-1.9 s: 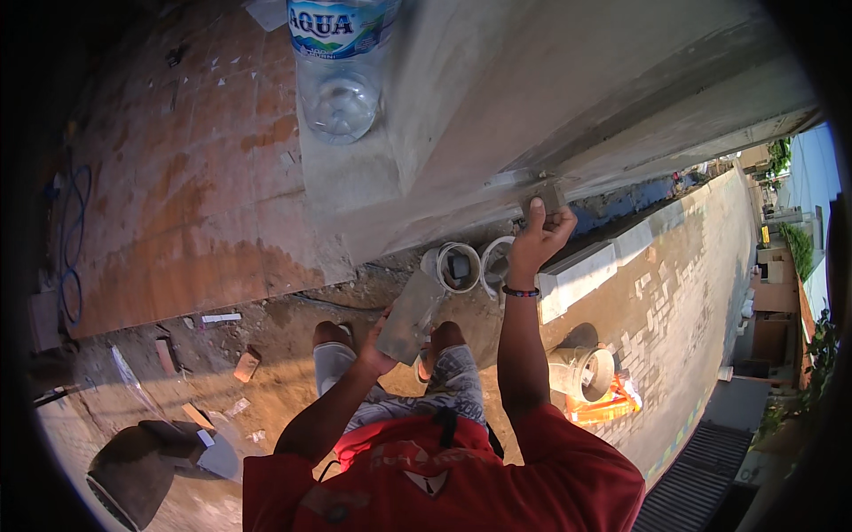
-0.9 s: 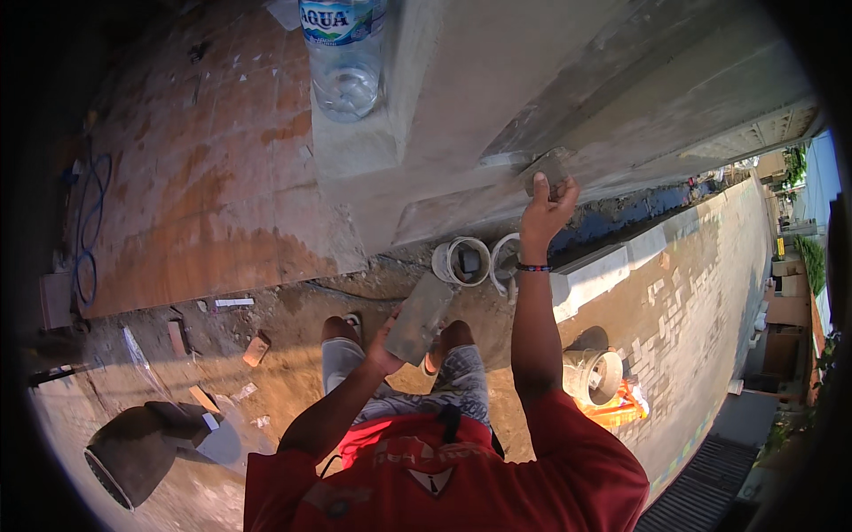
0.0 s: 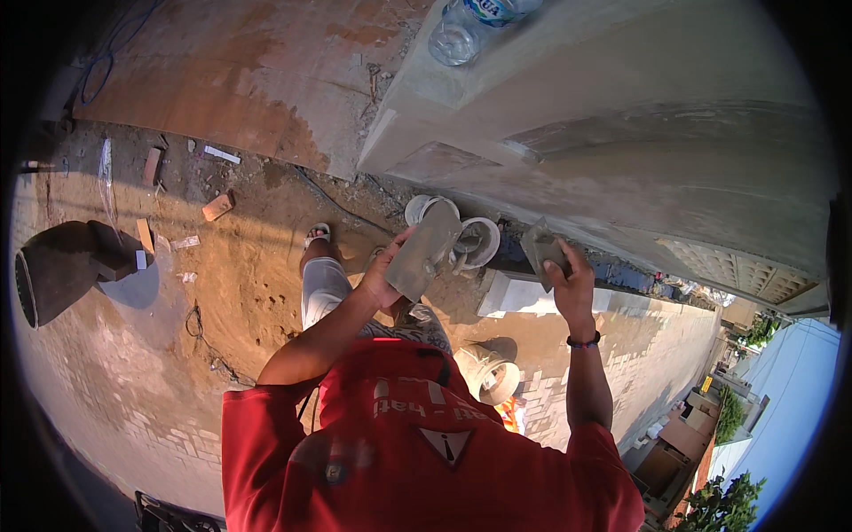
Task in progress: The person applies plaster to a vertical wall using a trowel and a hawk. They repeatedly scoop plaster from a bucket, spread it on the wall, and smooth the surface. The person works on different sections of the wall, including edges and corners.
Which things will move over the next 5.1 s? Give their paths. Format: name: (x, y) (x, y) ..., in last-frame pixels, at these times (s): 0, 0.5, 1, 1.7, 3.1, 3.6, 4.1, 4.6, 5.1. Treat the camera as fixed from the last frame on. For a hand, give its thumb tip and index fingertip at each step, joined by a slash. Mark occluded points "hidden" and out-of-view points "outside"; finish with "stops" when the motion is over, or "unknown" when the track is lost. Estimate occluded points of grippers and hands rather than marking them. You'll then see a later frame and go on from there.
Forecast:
small rectangular steel trowel: (545, 255) (566, 190) (560, 166) (568, 173) (558, 158) (561, 166) (557, 158) (585, 161) (556, 168)
left hand: (404, 247)/(418, 228) (394, 254)/(400, 232) (397, 257)/(403, 239) (393, 257)/(398, 239) (397, 258)/(400, 240) (396, 256)/(402, 239) stops
right hand: (552, 264)/(559, 239) (589, 189)/(565, 180) (581, 168)/(560, 160) (588, 169)/(567, 159) (573, 155)/(556, 145) (574, 163)/(557, 150) (573, 157)/(554, 146) (604, 158)/(582, 145) (575, 166)/(556, 157)

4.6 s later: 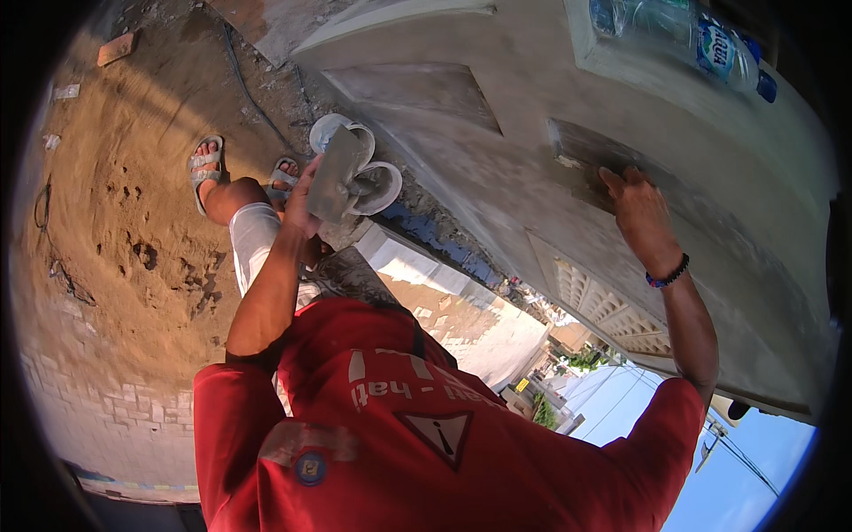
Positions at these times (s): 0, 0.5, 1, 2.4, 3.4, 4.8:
large rectangular plastering trowel (hawk): (334, 174) (335, 174) (333, 171) (411, 192) (422, 167) (414, 132)
small rectangular steel trowel: (602, 188) (568, 175) (578, 180) (507, 180) (572, 218) (571, 223)
left hand: (317, 177)/(325, 155) (317, 178)/(324, 156) (315, 170)/(322, 151) (380, 187)/(412, 184) (398, 155)/(427, 155) (394, 115)/(417, 125)
right hand: (623, 197)/(608, 172) (591, 185)/(575, 165) (603, 191)/(591, 169) (506, 195)/(504, 185) (563, 234)/(568, 221) (563, 240)/(566, 231)

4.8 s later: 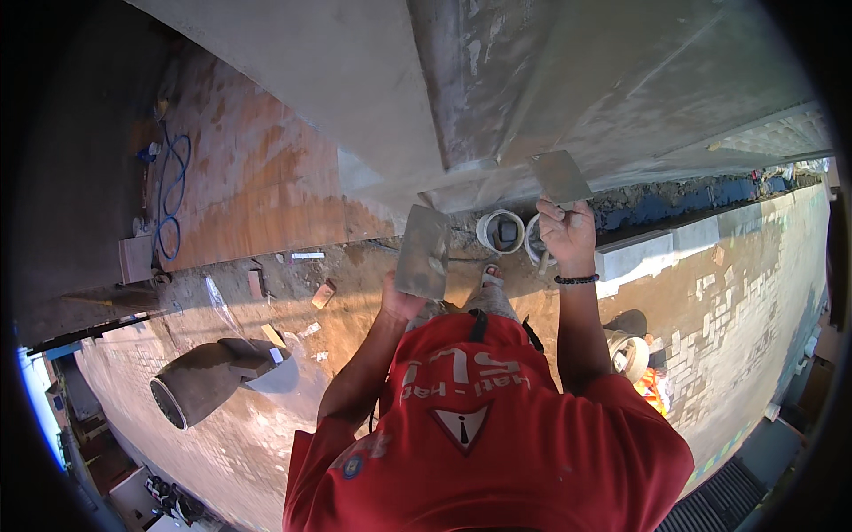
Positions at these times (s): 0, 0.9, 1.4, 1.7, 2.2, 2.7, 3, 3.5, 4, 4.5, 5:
large rectangular plastering trowel (hawk): (423, 253) (427, 244) (432, 246) (436, 244) (443, 254) (436, 258) (440, 251) (423, 243) (425, 258) (438, 241) (459, 234)
small rectangular steel trowel: (560, 177) (533, 180) (563, 176) (518, 162) (524, 182) (582, 177) (528, 205) (509, 153) (543, 223) (516, 276) (495, 284)
left hand: (403, 261)/(423, 248) (401, 251)/(424, 241) (408, 252)/(430, 242) (412, 256)/(434, 243) (419, 264)/(441, 249) (416, 262)/(432, 245) (423, 259)/(439, 242) (399, 249)/(421, 237) (403, 252)/(421, 243) (409, 231)/(433, 222) (438, 240)/(449, 212)
right hand: (573, 194)/(561, 188) (539, 189)/(530, 188) (575, 186)/(565, 180) (528, 169)/(520, 170) (529, 190)/(524, 188) (594, 192)/(585, 184) (538, 213)/(530, 197) (520, 166)/(514, 158) (552, 241)/(551, 215) (531, 283)/(530, 252) (511, 292)/(507, 264)

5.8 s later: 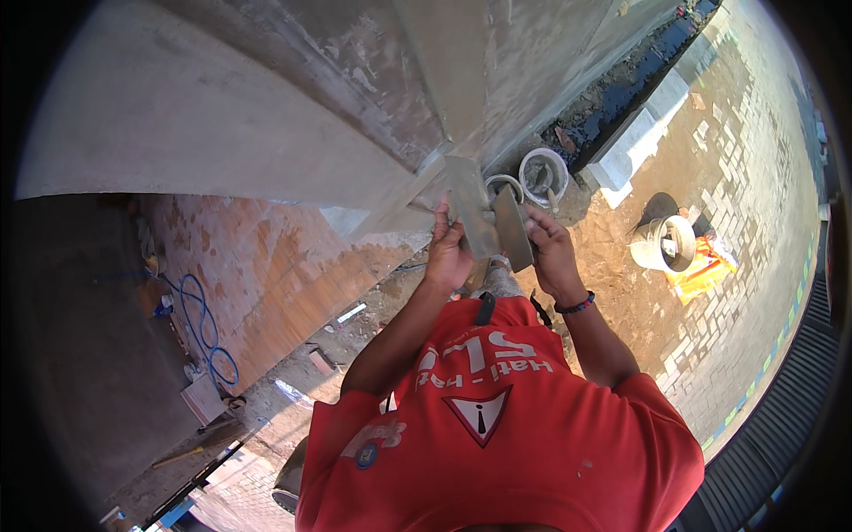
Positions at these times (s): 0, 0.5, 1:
large rectangular plastering trowel (hawk): (471, 207) (476, 221) (412, 256)
small rectangular steel trowel: (513, 229) (526, 214) (473, 160)
left hand: (464, 220)/(450, 194) (467, 223)/(456, 201) (402, 265)/(402, 249)
right hand: (528, 224)/(519, 208) (541, 220)/(523, 201) (484, 165)/(477, 149)

